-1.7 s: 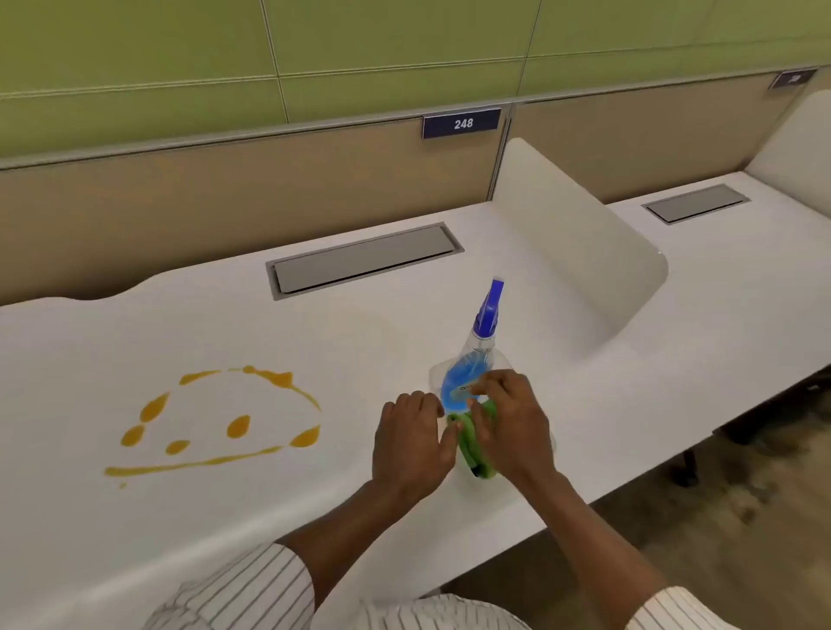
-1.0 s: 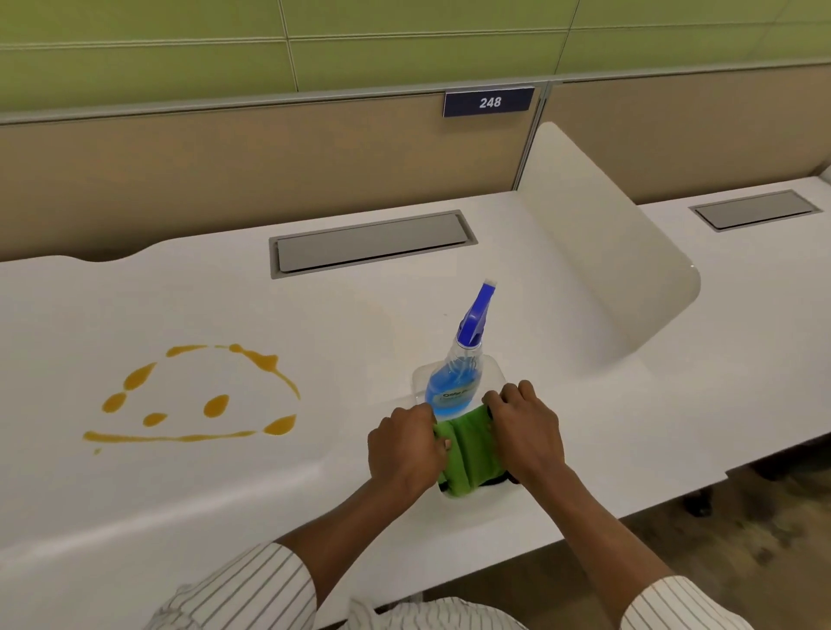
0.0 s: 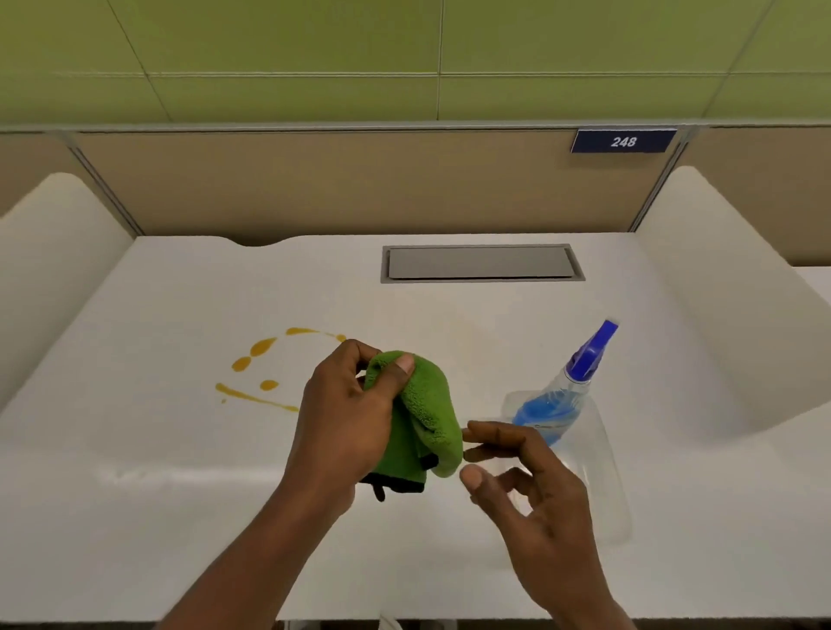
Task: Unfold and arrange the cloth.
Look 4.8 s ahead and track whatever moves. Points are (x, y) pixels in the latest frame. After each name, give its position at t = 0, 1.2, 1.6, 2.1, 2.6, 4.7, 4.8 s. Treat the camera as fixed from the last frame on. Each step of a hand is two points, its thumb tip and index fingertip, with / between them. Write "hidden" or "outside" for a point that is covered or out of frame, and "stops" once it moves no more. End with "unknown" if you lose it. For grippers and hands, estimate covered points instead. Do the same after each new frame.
green cloth with black trim: (410, 422) (333, 435) (303, 420) (248, 403) (279, 387) (312, 452) (320, 453)
left hand: (405, 348)/(397, 370) (327, 358)/(307, 375) (300, 335)/(280, 354) (221, 299)/(198, 320) (181, 360)/(149, 370) unknown
right hand: (464, 463)/(475, 429) (367, 373)/(378, 387) (326, 467)/(319, 423) (326, 452)/(330, 449) (414, 317)/(423, 313) (297, 362)/(300, 334) (314, 366)/(319, 343)

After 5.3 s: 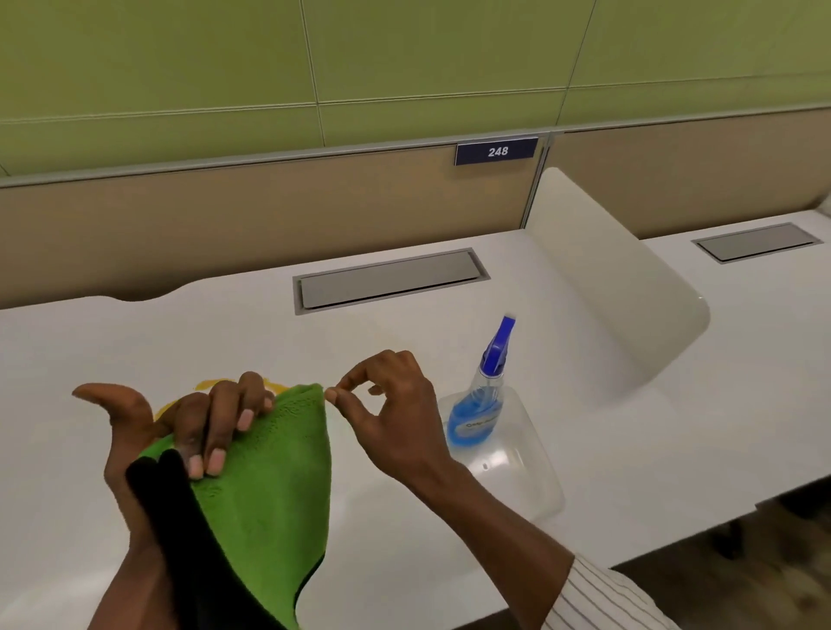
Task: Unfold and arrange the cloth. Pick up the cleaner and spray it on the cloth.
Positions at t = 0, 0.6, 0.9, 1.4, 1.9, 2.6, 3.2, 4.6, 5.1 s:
green cloth with black trim: (246, 502) (253, 481) (266, 489) (223, 488) (168, 472) (156, 467) (154, 468) (207, 542) (200, 555)
spray bottle of blue cleaner: (483, 392) (483, 392) (476, 395) (470, 382) (306, 471) (314, 469) (324, 470) (386, 345) (387, 343)
right hand: (332, 389)/(345, 390) (470, 367)/(533, 323) (459, 369)/(505, 336) (461, 332)/(485, 307) (226, 453)/(227, 436) (218, 433)/(234, 435) (217, 443)/(241, 439) (365, 309)/(370, 296) (366, 345)/(410, 321)

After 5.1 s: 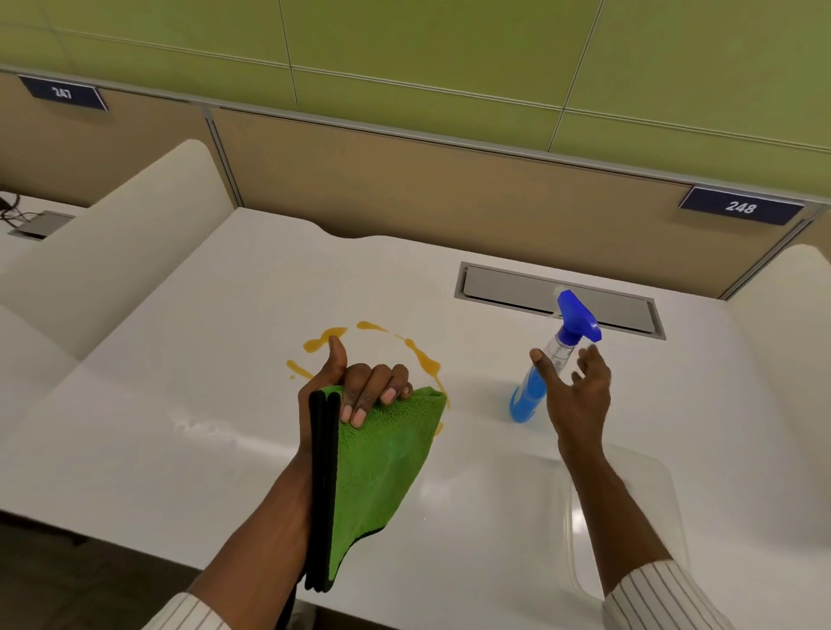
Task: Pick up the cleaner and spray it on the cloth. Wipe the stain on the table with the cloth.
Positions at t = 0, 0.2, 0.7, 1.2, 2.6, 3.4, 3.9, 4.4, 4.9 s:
green cloth with black trim: (370, 468) (365, 463) (339, 463) (453, 436) (400, 410) (431, 383) (402, 391) (397, 396) (427, 383)
left hand: (351, 340)/(350, 414) (350, 341)/(345, 413) (341, 330)/(325, 391) (282, 402)/(289, 398) (267, 476)/(237, 417) (268, 478)/(239, 417) (269, 477)/(238, 415) (268, 479)/(238, 418) (268, 487)/(238, 426)
right hand: (537, 355)/(583, 350) (515, 391)/(555, 386) (364, 470)/(363, 439) (455, 434)/(462, 426) (374, 447)/(376, 403) (406, 407)/(409, 373) (384, 428)/(376, 387) (371, 428)/(374, 389) (397, 406)/(406, 372)

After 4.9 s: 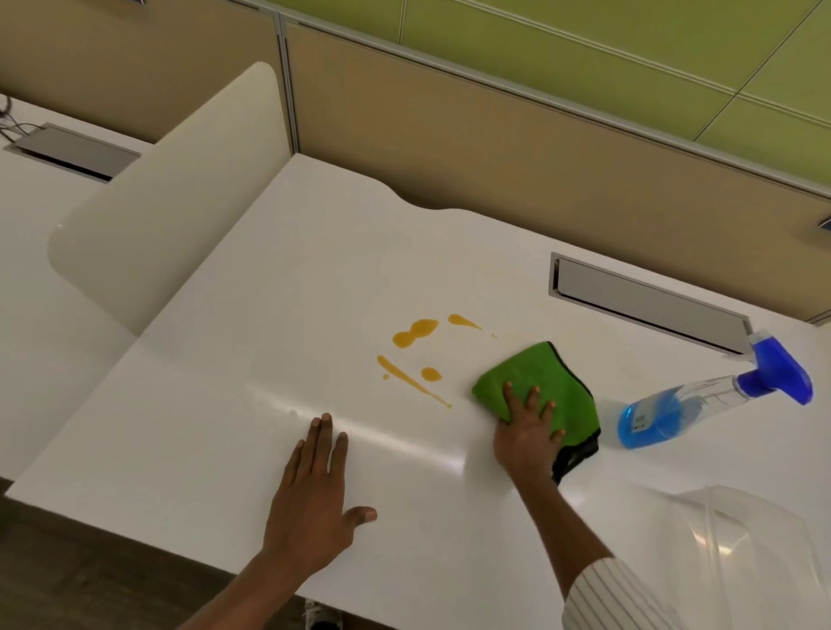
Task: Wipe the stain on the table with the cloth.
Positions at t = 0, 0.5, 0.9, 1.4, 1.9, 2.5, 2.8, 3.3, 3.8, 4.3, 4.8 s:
green cloth with black trim: (540, 400) (553, 366) (509, 379) (496, 377) (492, 358) (471, 352) (436, 320) (450, 350) (517, 326) (459, 304) (455, 302)
left hand: (378, 508)/(336, 433) (378, 512)/(334, 437) (376, 522)/(332, 447) (378, 525)/(335, 450) (382, 499)/(337, 422) (379, 512)/(337, 433) (378, 521)/(333, 446) (379, 520)/(335, 442) (378, 522)/(334, 445) (382, 538)/(337, 460) (380, 538)/(334, 459)
right hand: (504, 421)/(513, 383) (526, 389)/(521, 355) (488, 414)/(480, 371) (470, 406)/(463, 366) (462, 379)/(459, 347) (445, 374)/(438, 346) (437, 359)/(412, 334) (433, 387)/(422, 352) (496, 350)/(487, 321) (434, 331)/(432, 300) (439, 333)/(428, 302)

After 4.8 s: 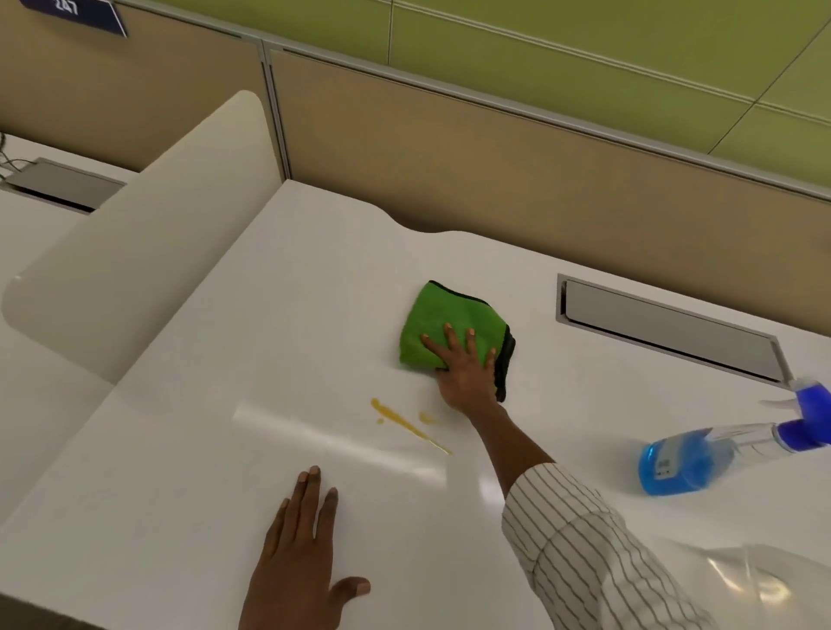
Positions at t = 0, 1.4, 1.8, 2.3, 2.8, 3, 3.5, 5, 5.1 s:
green cloth with black trim: (454, 335) (549, 395) (407, 373) (456, 391) (511, 441) (391, 402) (484, 441) (522, 489) (514, 540)
left hand: (375, 614)/(326, 515) (371, 582)/(329, 491) (370, 578)/(327, 491) (370, 579)/(327, 489) (369, 580)/(327, 496) (371, 577)/(330, 484) (370, 579)/(329, 489) (368, 583)/(328, 499) (368, 584)/(327, 501)
right hand: (438, 369)/(425, 335) (516, 416)/(514, 383) (377, 410)/(372, 374) (441, 434)/(423, 395) (469, 460)/(476, 416) (366, 443)/(356, 399) (466, 491)/(448, 437) (499, 553)/(479, 486) outside/(462, 546)

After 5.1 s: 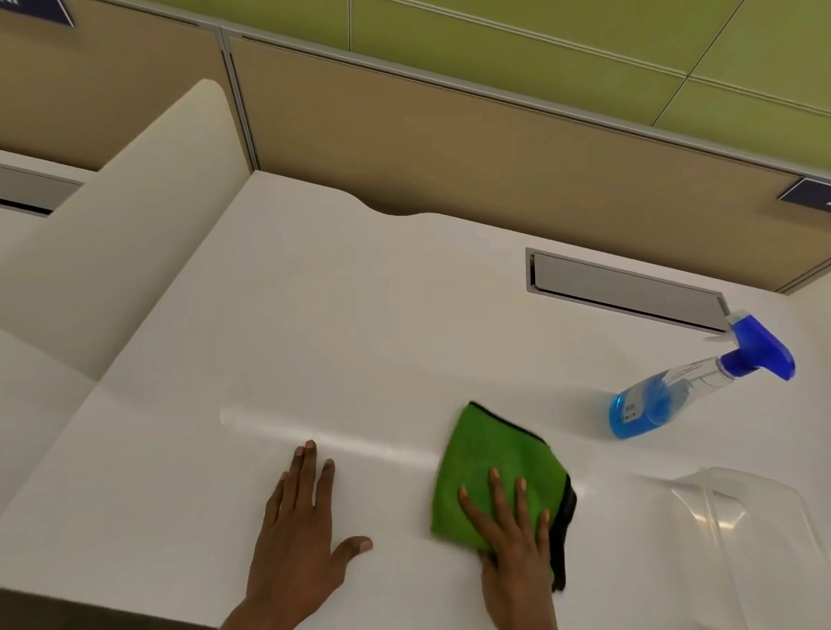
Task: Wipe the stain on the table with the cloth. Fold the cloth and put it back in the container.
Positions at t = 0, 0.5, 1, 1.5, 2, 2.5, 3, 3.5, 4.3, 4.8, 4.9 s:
green cloth with black trim: (501, 487) (468, 552) (452, 559) (513, 528) (511, 523) (597, 574) (777, 626) outside (816, 608) (789, 610) (787, 607)
left hand: (370, 540)/(324, 472) (412, 542)/(394, 462) (415, 532)/(413, 488) (421, 465)/(432, 459) (418, 483)/(440, 470) (516, 510)/(532, 520) (725, 596)/(699, 576) (813, 606)/(780, 580) (784, 596)/(755, 569) (752, 606)/(744, 589) (757, 607)/(739, 586)
right hand: (481, 578)/(455, 498) (497, 573)/(485, 509) (513, 541)/(488, 531) (607, 514)/(594, 498) (600, 531)/(597, 523) (693, 605)/(682, 594) outside outside outside (822, 614)/outside (818, 614)/outside

